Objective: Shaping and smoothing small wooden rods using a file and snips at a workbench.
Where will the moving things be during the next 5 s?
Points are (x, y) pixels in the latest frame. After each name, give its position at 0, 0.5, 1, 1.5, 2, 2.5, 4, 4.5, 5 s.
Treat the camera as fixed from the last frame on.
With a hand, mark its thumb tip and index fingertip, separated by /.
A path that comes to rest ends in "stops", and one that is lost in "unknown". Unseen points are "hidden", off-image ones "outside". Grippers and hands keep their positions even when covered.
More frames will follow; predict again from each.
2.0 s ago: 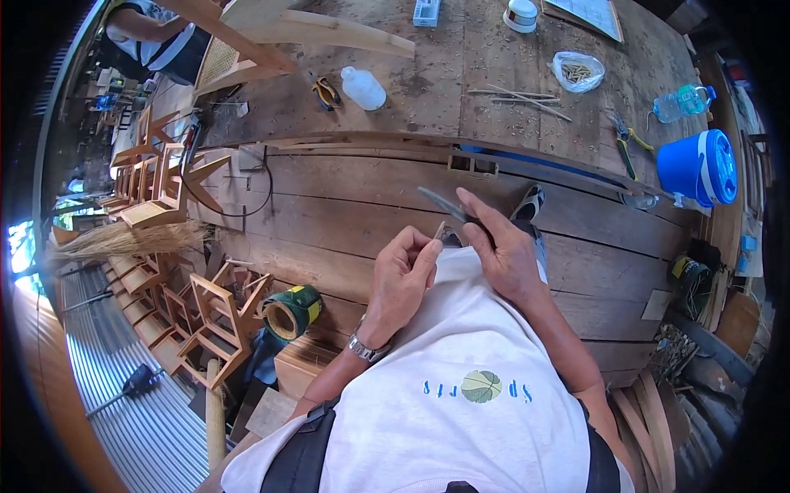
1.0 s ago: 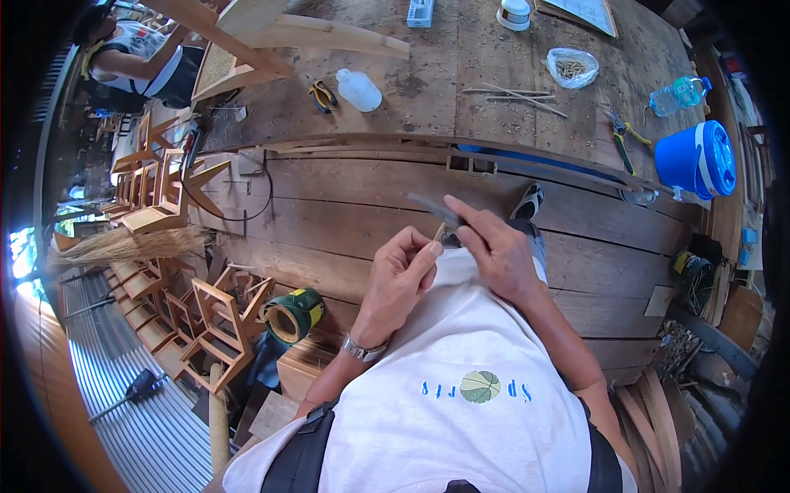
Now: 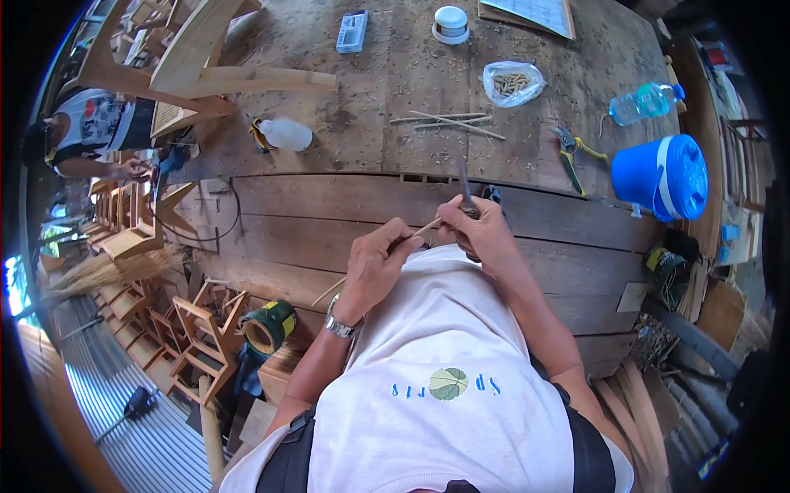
wooden-handled knife: (468, 200) (473, 121) (425, 100) stops
yellow and green snips: (573, 150) (573, 150) (573, 150) (573, 150) (573, 150) (573, 150) (530, 126) stops
long thin wooden rod: (383, 255) (436, 179) (406, 138) (437, 122) (475, 116) (467, 117) (453, 100) (453, 92) (462, 90)
left hand: (414, 240)/(407, 244) (442, 178)/(453, 187) (407, 135)/(418, 138) (456, 118)/(456, 127) (491, 110)/(488, 118) (491, 99)/(483, 98) (496, 95)/(494, 91) (498, 95)/(498, 91) (504, 91)/(505, 86)
right hand: (441, 207)/(441, 219) (473, 135)/(472, 122) (433, 108)/(429, 98) (468, 108)/(467, 110) (515, 99)/(510, 100) (533, 93)/(541, 87) (522, 127)/(516, 129) stops

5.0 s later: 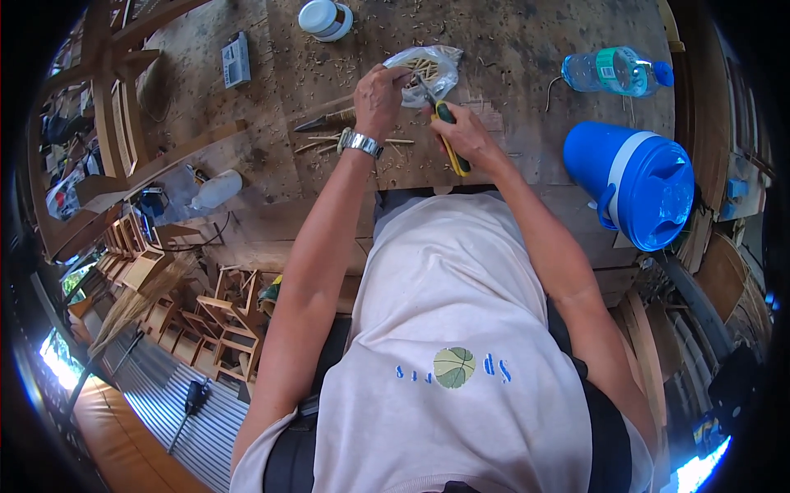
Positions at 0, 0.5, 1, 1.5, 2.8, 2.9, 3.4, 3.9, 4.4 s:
yellow and green snips: (444, 124) (428, 143) (436, 159) (444, 134) (440, 119) (440, 119) (466, 146) (467, 159) (442, 129)
long thin wooden rod: (352, 97) (297, 105) (330, 180) (347, 117) (351, 105) (351, 104) (298, 130) (300, 112) (300, 112)
thin wooden rod: (346, 138) (346, 138) (346, 138) (346, 138) (346, 138) (346, 138) (346, 138) (365, 140) (367, 105)
left hand: (406, 78)/(408, 69) (301, 77)/(307, 73) (341, 107)/(330, 105) (391, 99)/(393, 95) (405, 79)/(402, 73) (402, 81)/(400, 76) (349, 101)/(350, 93) (384, 140)/(385, 137) (396, 89)/(396, 85)
right hand: (433, 125)/(427, 120) (413, 156)/(406, 139) (421, 165)/(415, 151) (431, 144)/(429, 131) (423, 117)/(423, 118) (423, 118)/(423, 119) (456, 161)/(454, 142) (458, 169)/(458, 149) (430, 136)/(433, 122)

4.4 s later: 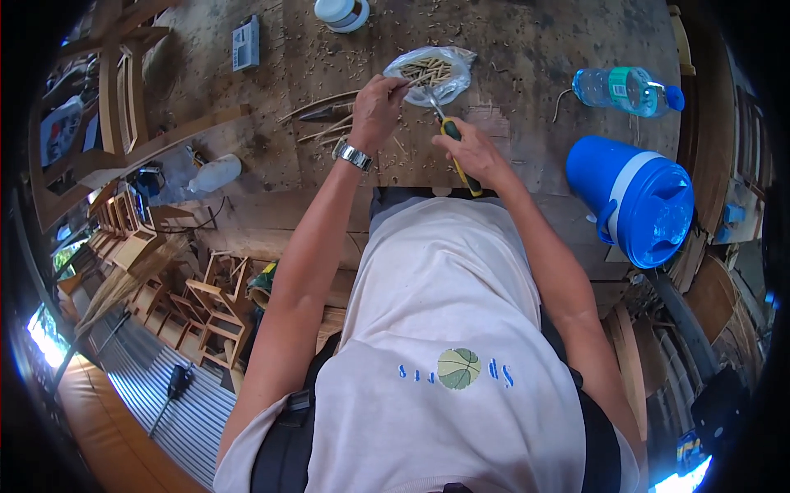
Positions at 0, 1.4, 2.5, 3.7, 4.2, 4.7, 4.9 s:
yellow and green snips: (451, 133) (446, 125) (449, 132) (456, 127) (460, 148) (450, 138) (447, 129)
thin wooden rod: (377, 102) (367, 90) (392, 89) (344, 77) (326, 76) stops
thin wooden rod: (337, 138) (337, 138) (337, 138) (337, 138) (370, 130) (391, 94) (402, 86)
left hand: (408, 89)/(409, 85) (345, 64)/(347, 61) (410, 86)/(410, 77) (373, 81)/(380, 67) (372, 133)/(372, 130) (392, 97)/(393, 88) (404, 89)/(406, 82)
right hand: (437, 139)/(441, 125) (428, 137)/(425, 123) (435, 133)/(438, 127) (448, 134)/(440, 124) (451, 159)/(447, 143) (441, 148)/(438, 136) (434, 133)/(436, 123)

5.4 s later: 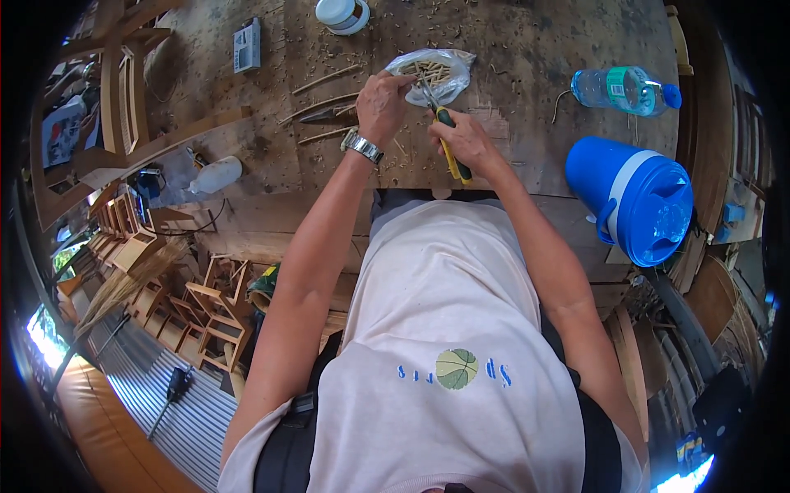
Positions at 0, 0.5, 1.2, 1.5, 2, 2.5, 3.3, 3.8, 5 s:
yellow and green snips: (444, 127) (450, 121) (458, 119) (463, 130) (446, 128) (444, 124) (455, 156) (455, 159) (445, 121)
thin wooden rod: (397, 84) (398, 85) (414, 123) (398, 93) (402, 83) (401, 81) (333, 87) (327, 83) (327, 83)
thin wooden rod: (333, 132) (333, 132) (333, 132) (333, 132) (333, 132) (333, 132) (333, 132) (337, 142) (385, 90)
left hand: (408, 86)/(413, 79) (409, 83)/(415, 77) (407, 113)/(412, 95) (401, 96)/(399, 88) (413, 84)/(410, 77) (415, 82)/(414, 75) (332, 84)/(334, 71) (366, 128)/(368, 121) (412, 81)/(416, 74)
right hand: (431, 129)/(428, 122) (438, 123)/(432, 119) (441, 128)/(434, 113) (449, 130)/(449, 121) (429, 128)/(430, 129) (427, 122)/(427, 123) (443, 166)/(438, 154) (442, 171)/(440, 155) (432, 121)/(430, 121)

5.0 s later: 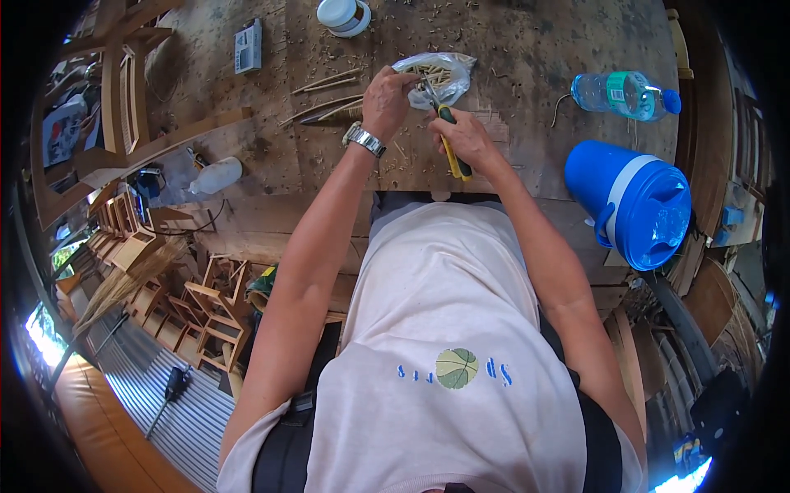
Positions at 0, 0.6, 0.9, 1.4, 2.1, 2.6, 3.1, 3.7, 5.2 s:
wooden-handled knife: (336, 117) (336, 117) (336, 117) (336, 117) (336, 117) (336, 117) (336, 117) (336, 117) (314, 259)
yellow and green snips: (446, 124) (449, 133) (440, 141) (468, 129) (442, 129) (445, 126) (451, 123) (494, 150) (494, 152)
thin wooden rod: (386, 95) (382, 106) (375, 125) (388, 101) (376, 95) (376, 91) (377, 95) (347, 193) (256, 289)
left hand: (413, 84)/(417, 77) (365, 69)/(366, 64) (360, 87)/(357, 83) (393, 99)/(392, 94) (409, 91)/(413, 81) (408, 89)/(417, 79) (408, 86)/(413, 78) (362, 190)/(365, 192) (300, 216)/(294, 230)
right hand: (432, 124)/(430, 124) (434, 144)/(431, 128) (423, 153)/(417, 138) (454, 128)/(448, 116) (426, 130)/(426, 129) (429, 124)/(427, 124) (439, 124)/(435, 123) (477, 166)/(496, 126) (353, 212)/(368, 203)

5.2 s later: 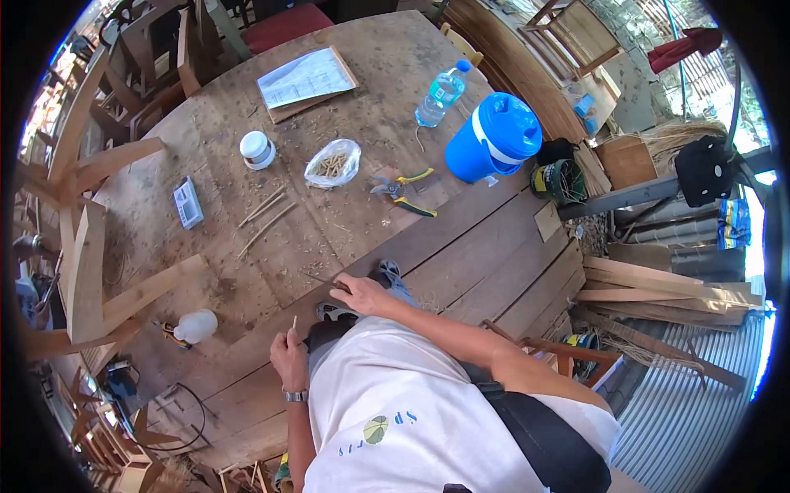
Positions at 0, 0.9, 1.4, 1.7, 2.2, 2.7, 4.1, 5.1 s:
wooden-handled knife: (332, 283) (397, 290) (374, 355) (373, 342) (364, 342) (362, 349) (362, 355) (364, 362)
thin wooden rod: (294, 327) (360, 326) (368, 355) (361, 337) (361, 344) (362, 352) (364, 355) (369, 357)
left hand: (290, 330)/(290, 349) (363, 334)/(372, 335) (370, 352)/(376, 346) (366, 340)/(375, 335) (365, 343)/(376, 345) (361, 350)/(371, 346) (362, 354)/(377, 353) (367, 356)/(381, 354)
right hand: (333, 295)/(340, 287) (403, 288)/(387, 278) (387, 340)/(364, 325) (386, 331)/(364, 316) (377, 332)/(356, 318) (378, 337)/(355, 327) (377, 340)/(355, 334) (378, 346)/(349, 336)

